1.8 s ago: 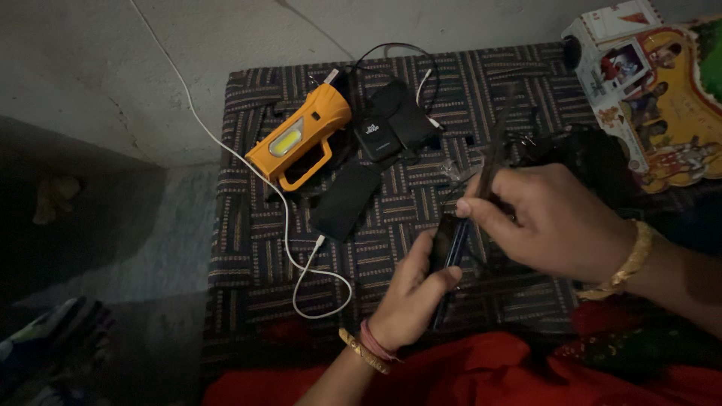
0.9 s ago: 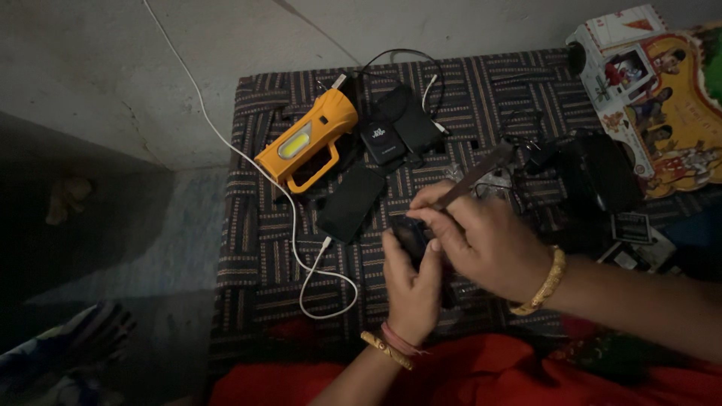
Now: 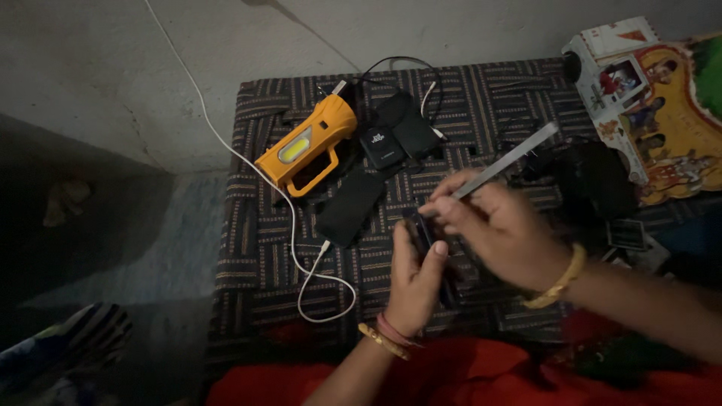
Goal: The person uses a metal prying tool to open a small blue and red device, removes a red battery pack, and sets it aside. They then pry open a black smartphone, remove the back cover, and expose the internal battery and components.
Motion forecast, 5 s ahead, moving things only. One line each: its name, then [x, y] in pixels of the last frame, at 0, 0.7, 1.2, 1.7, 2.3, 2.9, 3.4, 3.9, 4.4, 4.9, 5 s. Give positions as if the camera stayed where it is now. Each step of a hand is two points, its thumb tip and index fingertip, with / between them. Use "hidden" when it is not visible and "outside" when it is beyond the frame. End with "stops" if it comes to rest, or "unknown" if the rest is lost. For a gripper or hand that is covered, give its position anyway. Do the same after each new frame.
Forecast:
small blue mobile phone: [431, 255] [428, 268] [435, 273] [429, 284] [431, 287] [445, 294] [429, 285] [433, 292] [445, 283] [437, 270] [439, 274]
dark navy phone back cover: [435, 253] [432, 268] [438, 273] [433, 284] [437, 289] [448, 294] [433, 285] [434, 292] [449, 286] [440, 270] [442, 273]
long metal tweezers: [492, 170] [504, 166] [490, 170] [485, 172] [497, 174] [482, 181] [484, 169] [486, 176] [485, 182] stops
left hand: [445, 241]/[435, 221] [431, 265]/[458, 222] [437, 259]/[458, 228] [416, 241]/[461, 230] [425, 254]/[469, 251] [442, 261]/[478, 259] [421, 236]/[467, 255] [408, 232]/[472, 252] [439, 253]/[463, 257] [478, 287]/[446, 254] [482, 290]/[441, 257]
right hand: [443, 205]/[434, 206] [465, 215]/[450, 215] [458, 217]/[456, 230] [454, 225]/[444, 233] [467, 221]/[458, 232] [465, 216]/[465, 240] [457, 208]/[459, 230] [463, 223]/[456, 223] [462, 219]/[462, 237] [454, 228]/[448, 235] [452, 236]/[452, 241]

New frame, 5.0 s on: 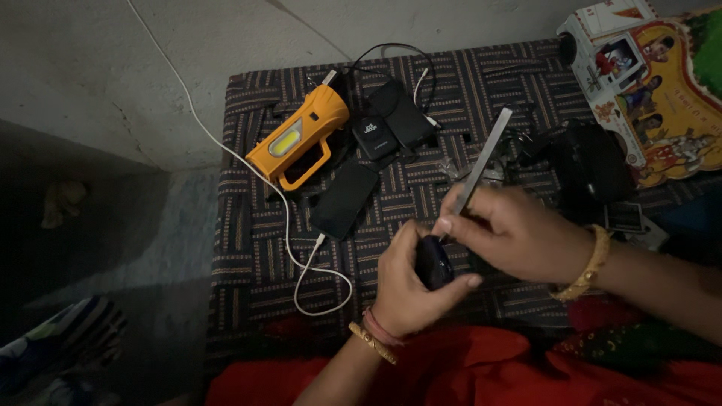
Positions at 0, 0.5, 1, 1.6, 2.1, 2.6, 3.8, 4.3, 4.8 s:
small blue mobile phone: [433, 264] [435, 263] [424, 276] [424, 268] [384, 249] [376, 246] [392, 240] stops
dark navy phone back cover: [437, 263] [439, 262] [427, 275] [425, 270] [385, 248] [376, 244] [397, 235] [401, 231] [406, 229]
long metal tweezers: [477, 170] [468, 175] [489, 169] [479, 173] [493, 193] [452, 228] [433, 210] stops
left hand: [477, 279]/[435, 247] [486, 283]/[439, 233] [394, 231]/[440, 245] [391, 226]/[440, 237] [333, 215]/[377, 212] [324, 218]/[368, 212] [339, 209]/[401, 200] stops
right hand: [445, 225]/[446, 231] [442, 229]/[446, 229] [450, 203]/[452, 225] [452, 196]/[455, 231] [452, 223]/[459, 251] [449, 247]/[452, 252] [421, 278]/[411, 244] [424, 273]/[413, 243] [428, 267]/[417, 245]

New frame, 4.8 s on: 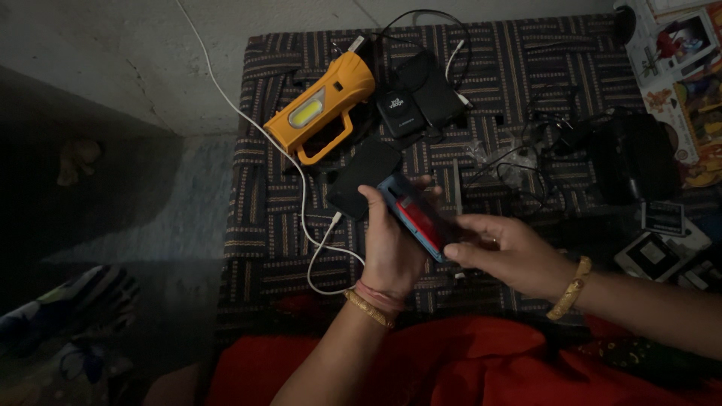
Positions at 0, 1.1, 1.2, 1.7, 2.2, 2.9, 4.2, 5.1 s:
small blue mobile phone: [413, 219] [413, 225] [413, 224] [403, 222] [403, 208] [429, 212] [447, 224] [449, 231]
dark navy phone back cover: [431, 210] [471, 195] [491, 190] [503, 205] [498, 225] stops
red phone battery: [419, 222] [415, 226] [415, 224] [406, 221] [404, 210] [432, 218] [449, 236] [453, 242]
long metal tweezers: [457, 192] [457, 192] [457, 192] [457, 192] [457, 192] [483, 179] [547, 131] [566, 152]
left hand: [356, 186]/[425, 181] [359, 198]/[401, 197] [361, 197]/[405, 197] [365, 205]/[399, 194] [370, 195]/[399, 173] [398, 186]/[443, 178] [422, 192]/[453, 189] [430, 199]/[456, 203]
right hand: [451, 251]/[440, 226] [491, 228]/[487, 235] [506, 225]/[503, 228] [521, 235]/[527, 225] [475, 218]/[481, 203] [472, 197]/[466, 196] [511, 190]/[494, 174] [498, 193]/[482, 176]

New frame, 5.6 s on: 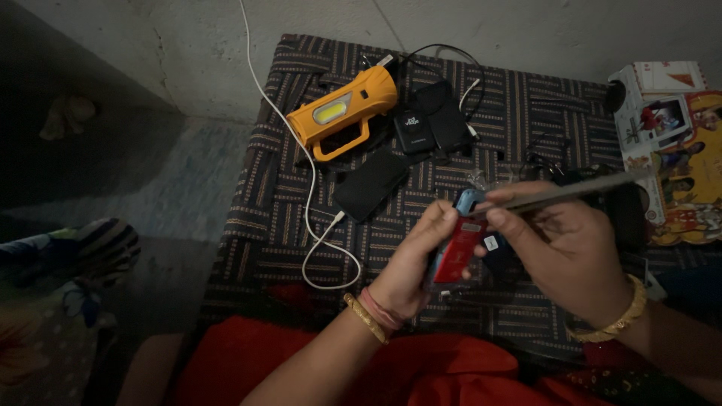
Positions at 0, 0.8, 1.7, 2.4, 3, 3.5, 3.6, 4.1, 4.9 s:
red phone battery: [460, 249] [456, 252] [457, 249] [450, 246] [451, 249] [461, 264] [460, 263] [456, 254] [454, 253]
long metal tweezers: [564, 193] [559, 202] [555, 200] [571, 204] [561, 207] [547, 188] [547, 188] [554, 186] [576, 190]
left hand: [447, 208]/[459, 220] [436, 209]/[454, 222] [447, 216]/[461, 227] [423, 200]/[460, 201] [429, 211]/[450, 223] [447, 219]/[471, 229] [446, 220]/[469, 228] [434, 205]/[466, 219] [431, 203]/[462, 217]
right hand: [498, 219]/[487, 200] [490, 222]/[485, 216] [487, 222]/[485, 219] [490, 220]/[484, 210] [480, 221]/[477, 211] [498, 222]/[482, 230] [496, 220]/[481, 228] [506, 206]/[492, 209] [499, 219]/[493, 219]

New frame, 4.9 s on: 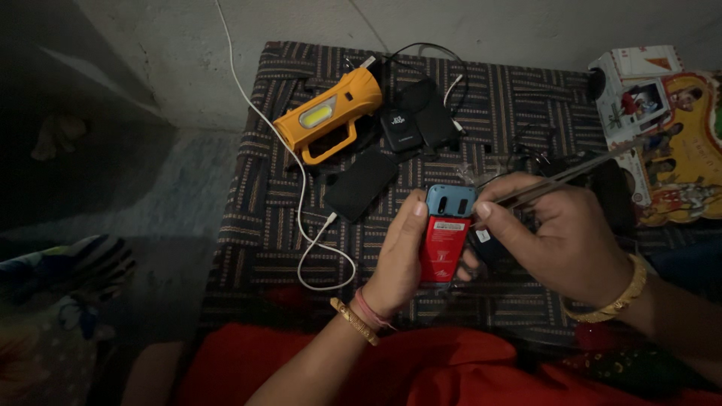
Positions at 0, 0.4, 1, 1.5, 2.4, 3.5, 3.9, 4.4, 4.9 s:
small blue mobile phone: [444, 236] [447, 236] [442, 235] [442, 235] [411, 218] [422, 225] [421, 227] [427, 229] [429, 233]
red phone battery: [443, 249] [446, 250] [441, 246] [439, 246] [413, 218] [424, 227] [422, 222] [430, 226] [437, 231]
long metal tweezers: [557, 179] [560, 178] [564, 176] [564, 174] [532, 265] [506, 250] [512, 298] [520, 229] [504, 259]
left hand: [417, 201]/[449, 213] [419, 204]/[453, 211] [412, 197]/[453, 200] [410, 196]/[455, 202] [375, 186]/[430, 188] [393, 189]/[444, 199] [392, 190]/[448, 206] [397, 194]/[441, 203] [407, 198]/[451, 217]
right hand: [484, 213]/[479, 213] [486, 213]/[479, 215] [490, 207]/[481, 203] [492, 208]/[482, 204] [460, 265]/[455, 246] [458, 276]/[452, 259] [461, 275]/[451, 265] [464, 256]/[451, 242] [451, 271]/[442, 255]

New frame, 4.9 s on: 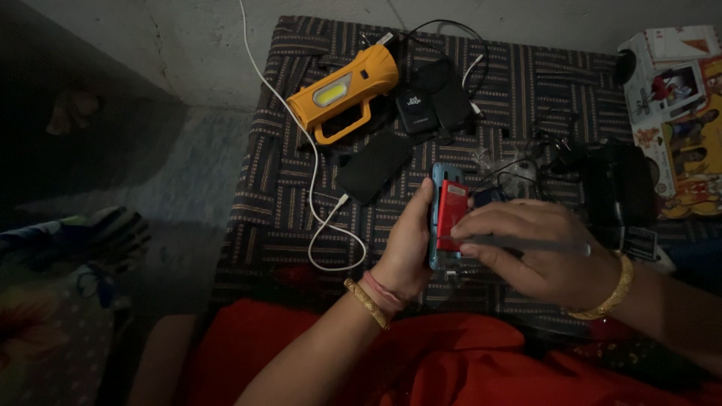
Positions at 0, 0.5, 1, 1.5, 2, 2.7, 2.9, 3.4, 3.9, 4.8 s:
red phone battery: [452, 215] [452, 216] [454, 217] [456, 217] [455, 216] [456, 217] [456, 218] [460, 220] [465, 223] [478, 220]
long metal tweezers: [523, 244] [515, 244] [524, 231] [526, 230] [539, 225] [551, 219] [564, 185] [526, 180] [499, 190] [505, 186]
left hand: [423, 180]/[468, 201] [423, 185]/[452, 192] [425, 185]/[453, 197] [422, 179]/[452, 197] [413, 178]/[445, 190] [408, 178]/[446, 187] [410, 178]/[444, 185] [413, 179]/[449, 190] [414, 182]/[455, 196] [407, 181]/[452, 188]
right hand: [467, 255]/[459, 238] [466, 254]/[461, 238] [474, 249]/[471, 236] [479, 245]/[476, 239] [487, 243]/[484, 234] [499, 238]/[496, 232] [513, 207]/[504, 205] [518, 200]/[506, 202] [484, 215]/[480, 219] [488, 214]/[486, 216]

